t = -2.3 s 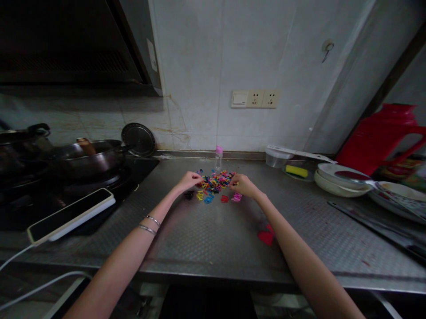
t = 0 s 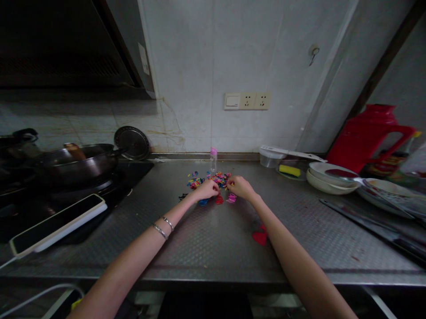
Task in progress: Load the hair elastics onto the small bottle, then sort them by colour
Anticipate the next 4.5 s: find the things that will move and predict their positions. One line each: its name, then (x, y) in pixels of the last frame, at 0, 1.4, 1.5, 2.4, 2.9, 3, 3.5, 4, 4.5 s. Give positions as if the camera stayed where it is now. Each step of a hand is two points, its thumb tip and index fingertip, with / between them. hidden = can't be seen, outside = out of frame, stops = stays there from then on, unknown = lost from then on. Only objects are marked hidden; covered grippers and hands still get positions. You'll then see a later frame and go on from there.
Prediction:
left hand: (218, 193)/(220, 195) (193, 185)/(195, 187) (194, 188)/(195, 190) (195, 194)/(197, 196) (196, 195)/(197, 197) (196, 194)/(197, 196) (194, 187)/(195, 189) (191, 184)/(193, 185) (201, 193)/(203, 194)
right hand: (229, 185)/(228, 187) (208, 196)/(209, 195) (208, 195)/(209, 194) (210, 195)/(209, 195) (209, 195)/(208, 195) (209, 195)/(209, 195) (210, 189)/(209, 191) (200, 189)/(199, 193) (220, 188)/(219, 191)

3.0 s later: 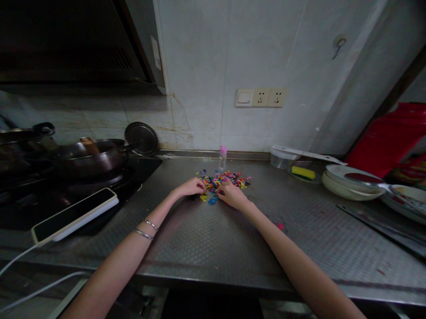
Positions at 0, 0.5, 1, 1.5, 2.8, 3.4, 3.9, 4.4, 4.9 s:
left hand: (205, 193)/(207, 195) (203, 185)/(205, 187) (200, 182)/(202, 184) (211, 191)/(212, 193) (210, 192)/(212, 193) (210, 192)/(212, 193) (212, 193)/(213, 195) (212, 192)/(213, 195) (204, 177)/(206, 179)
right hand: (219, 194)/(218, 194) (219, 188)/(219, 190) (209, 188)/(208, 191) (230, 188)/(229, 190) (222, 194)/(217, 195) (220, 194)/(217, 192) (220, 192)/(219, 192) stops

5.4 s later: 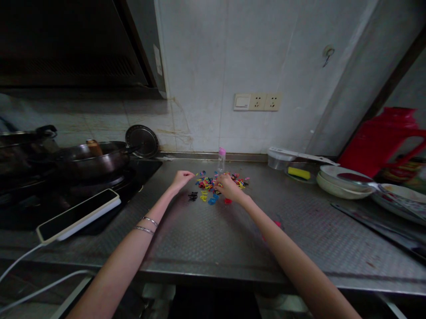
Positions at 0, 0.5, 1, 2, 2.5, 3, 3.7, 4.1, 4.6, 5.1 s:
green hair elastic: (216, 183) (197, 186) hidden hidden hidden hidden hidden hidden hidden hidden
left hand: (195, 176)/(195, 177) (192, 176)/(194, 177) (194, 177)/(195, 178) (220, 192)/(223, 192) (224, 192)/(226, 194) (226, 192)/(228, 194) (202, 179)/(203, 180) (196, 181)/(196, 183) unknown
right hand: (215, 186)/(215, 187) (198, 188)/(198, 189) (219, 183)/(218, 185) (244, 186)/(243, 188) (244, 186)/(243, 188) (244, 187)/(242, 187) (245, 191)/(242, 192) (242, 193)/(239, 191) (242, 193)/(238, 191) (240, 192)/(236, 192)

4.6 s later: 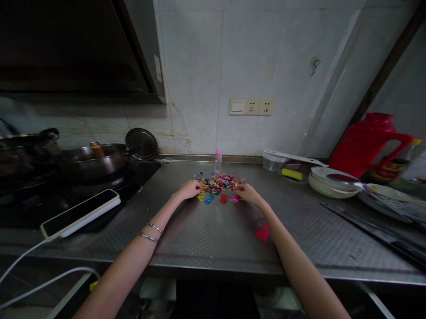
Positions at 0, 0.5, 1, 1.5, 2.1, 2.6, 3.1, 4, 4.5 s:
blue hair elastic: (235, 190) (233, 189) (215, 199) (214, 201) (211, 203) hidden hidden hidden hidden
right hand: (237, 193)/(233, 192) (235, 192)/(231, 192) (219, 199)/(215, 201) (221, 199)/(217, 202) (226, 192)/(221, 195) (221, 191)/(220, 195) (219, 190)/(219, 193) (217, 185)/(216, 188) (218, 187)/(217, 189)

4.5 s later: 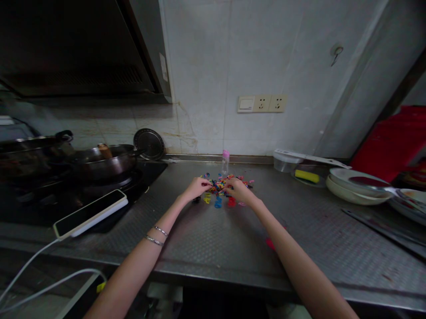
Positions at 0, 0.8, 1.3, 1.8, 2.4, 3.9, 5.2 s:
black hair elastic: (210, 186) (198, 192) (199, 193) (199, 193) hidden hidden hidden
green hair elastic: hidden hidden (229, 191) (222, 187) (199, 189) hidden hidden
left hand: (211, 188)/(213, 187) (197, 192)/(199, 191) (200, 190)/(201, 191) (199, 189)/(200, 191) (192, 183)/(196, 182) (194, 185)/(198, 182) (195, 186)/(199, 182)
right hand: (225, 189)/(225, 191) (228, 195)/(230, 197) (229, 195)/(229, 197) (223, 189)/(222, 191) (199, 191)/(199, 192) (251, 190)/(246, 188) (245, 186)/(240, 183)

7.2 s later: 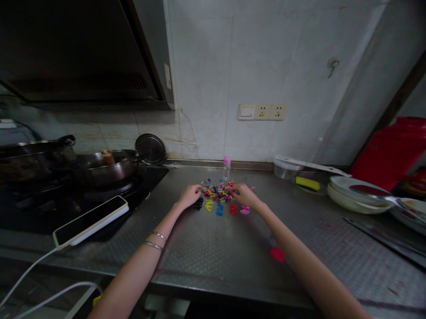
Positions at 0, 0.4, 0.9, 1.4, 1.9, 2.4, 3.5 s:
left hand: (200, 192)/(203, 189) (204, 192)/(207, 190) (207, 192)/(211, 189) (208, 192)/(212, 190) (208, 191)/(211, 187) (219, 198)/(221, 196) (196, 194)/(198, 196)
right hand: (233, 194)/(228, 194) (231, 197)/(225, 196) (230, 198)/(227, 198) (232, 196)/(229, 195) (234, 192)/(232, 190) (225, 197)/(220, 192) (238, 199)/(237, 201)

